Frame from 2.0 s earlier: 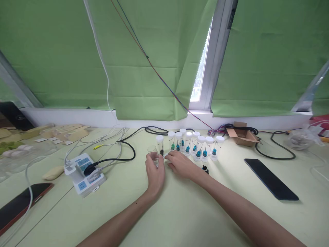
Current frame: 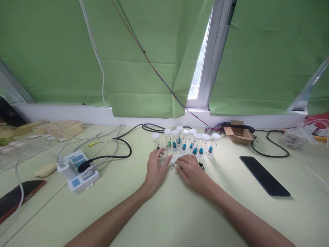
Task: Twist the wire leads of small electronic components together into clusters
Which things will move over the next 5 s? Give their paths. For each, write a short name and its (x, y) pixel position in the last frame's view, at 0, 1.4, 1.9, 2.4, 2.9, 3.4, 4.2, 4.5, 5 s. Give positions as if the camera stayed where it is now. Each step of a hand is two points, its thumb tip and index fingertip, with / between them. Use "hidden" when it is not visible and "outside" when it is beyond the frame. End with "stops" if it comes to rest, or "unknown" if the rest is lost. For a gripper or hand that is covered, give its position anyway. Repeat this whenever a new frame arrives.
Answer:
left hand: (170, 156)/(167, 152) (170, 159)/(156, 148) (169, 159)/(158, 147) (168, 161)/(161, 149) (167, 161)/(161, 149) (169, 163)/(162, 150) stops
right hand: (179, 168)/(174, 166) (179, 169)/(176, 170) (186, 162)/(181, 158) (186, 163)/(179, 163) (185, 162)/(179, 161) (180, 165)/(170, 161) (181, 165)/(170, 157) (181, 166)/(171, 156) (188, 160)/(180, 155)

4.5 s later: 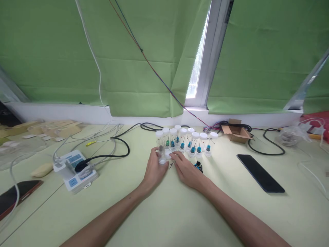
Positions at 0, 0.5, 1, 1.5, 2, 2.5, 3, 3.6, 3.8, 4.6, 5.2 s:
clear plastic vial: (162, 155) (163, 156) (167, 165) (164, 166) (152, 155) (152, 154) hidden hidden hidden (165, 161) (165, 161)
left hand: (167, 161)/(161, 149) (168, 160)/(160, 148) (171, 165)/(169, 167) (169, 162)/(167, 167) (160, 156)/(159, 161) (156, 153)/(152, 156) (161, 155)/(160, 165) (168, 161)/(167, 160) (169, 162)/(167, 162) (179, 168)/(181, 162) (180, 169)/(181, 169)
right hand: (179, 165)/(169, 155) (186, 159)/(178, 154) (181, 165)/(176, 161) (181, 165)/(176, 163) (181, 165)/(176, 164) (181, 164)/(177, 164) (182, 162)/(178, 163) (185, 159)/(182, 161) (187, 161)/(183, 163) (188, 167)/(184, 161) (187, 166)/(183, 165)

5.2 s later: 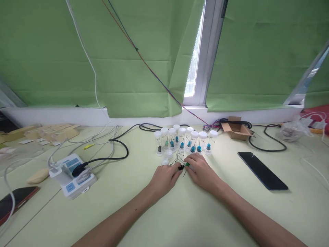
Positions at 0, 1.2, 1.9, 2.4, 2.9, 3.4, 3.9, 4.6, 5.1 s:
black component with wire leads: (181, 167) (179, 168) (178, 168) (174, 163) (175, 165) (176, 166) (176, 166) (175, 166) (178, 171)
left hand: (180, 169)/(181, 169) (180, 170)/(182, 169) (179, 170)/(181, 165) (177, 166)/(178, 159) (178, 167)/(179, 161) (178, 168)/(179, 162) (178, 168)/(179, 163) (178, 168)/(180, 162) (180, 173)/(182, 170)
right hand: (188, 166)/(183, 165) (185, 166)/(178, 166) (183, 168)/(178, 164) (187, 164)/(183, 163) (185, 164)/(183, 163) (187, 161)/(185, 163) (189, 163)/(185, 162) (186, 158)/(184, 162) (187, 163)/(185, 168)

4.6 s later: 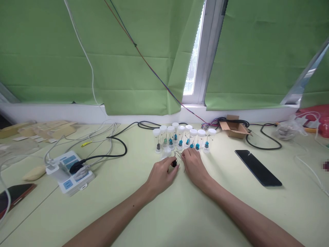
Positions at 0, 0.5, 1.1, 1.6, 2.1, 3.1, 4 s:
black component with wire leads: (174, 163) (176, 169) (180, 181) (178, 176) (174, 169) (166, 167) (163, 170)
left hand: (176, 166)/(178, 160) (178, 171)/(180, 168) (182, 183)/(183, 185) (180, 177)/(181, 178) (176, 170)/(178, 166) (170, 168)/(170, 167) (166, 170)/(165, 171)
right hand: (184, 156)/(182, 160) (185, 161)/(183, 166) (184, 167)/(184, 171) (184, 160)/(184, 164) (195, 150)/(193, 152) (181, 169)/(180, 164) (173, 173)/(168, 158)

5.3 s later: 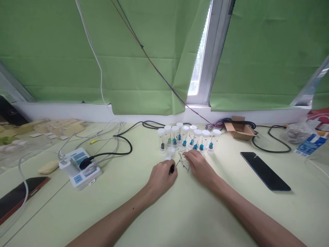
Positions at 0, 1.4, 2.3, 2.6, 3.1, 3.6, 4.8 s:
black component with wire leads: (172, 169) (173, 169) (173, 168) (174, 168) (175, 167) (177, 169) (179, 170)
left hand: (173, 169)/(174, 173) (172, 169)/(173, 172) (173, 168)/(174, 171) (174, 168)/(175, 171) (177, 167)/(179, 170) (179, 169)/(181, 171) (180, 172)/(181, 170)
right hand: (189, 158)/(180, 156) (189, 158)/(182, 158) (187, 158)/(184, 158) (187, 158)/(184, 159) (187, 157)/(184, 149) (188, 154)/(185, 153) (189, 157)/(185, 154)

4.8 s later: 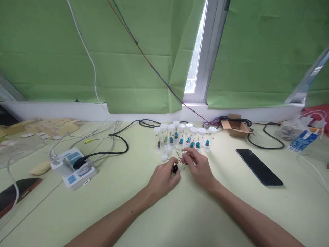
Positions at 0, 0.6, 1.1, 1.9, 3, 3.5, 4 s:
right hand: (185, 155)/(182, 152) (186, 155)/(181, 153) (186, 157)/(178, 152) (185, 159)/(176, 148) (185, 159)/(183, 162) stops

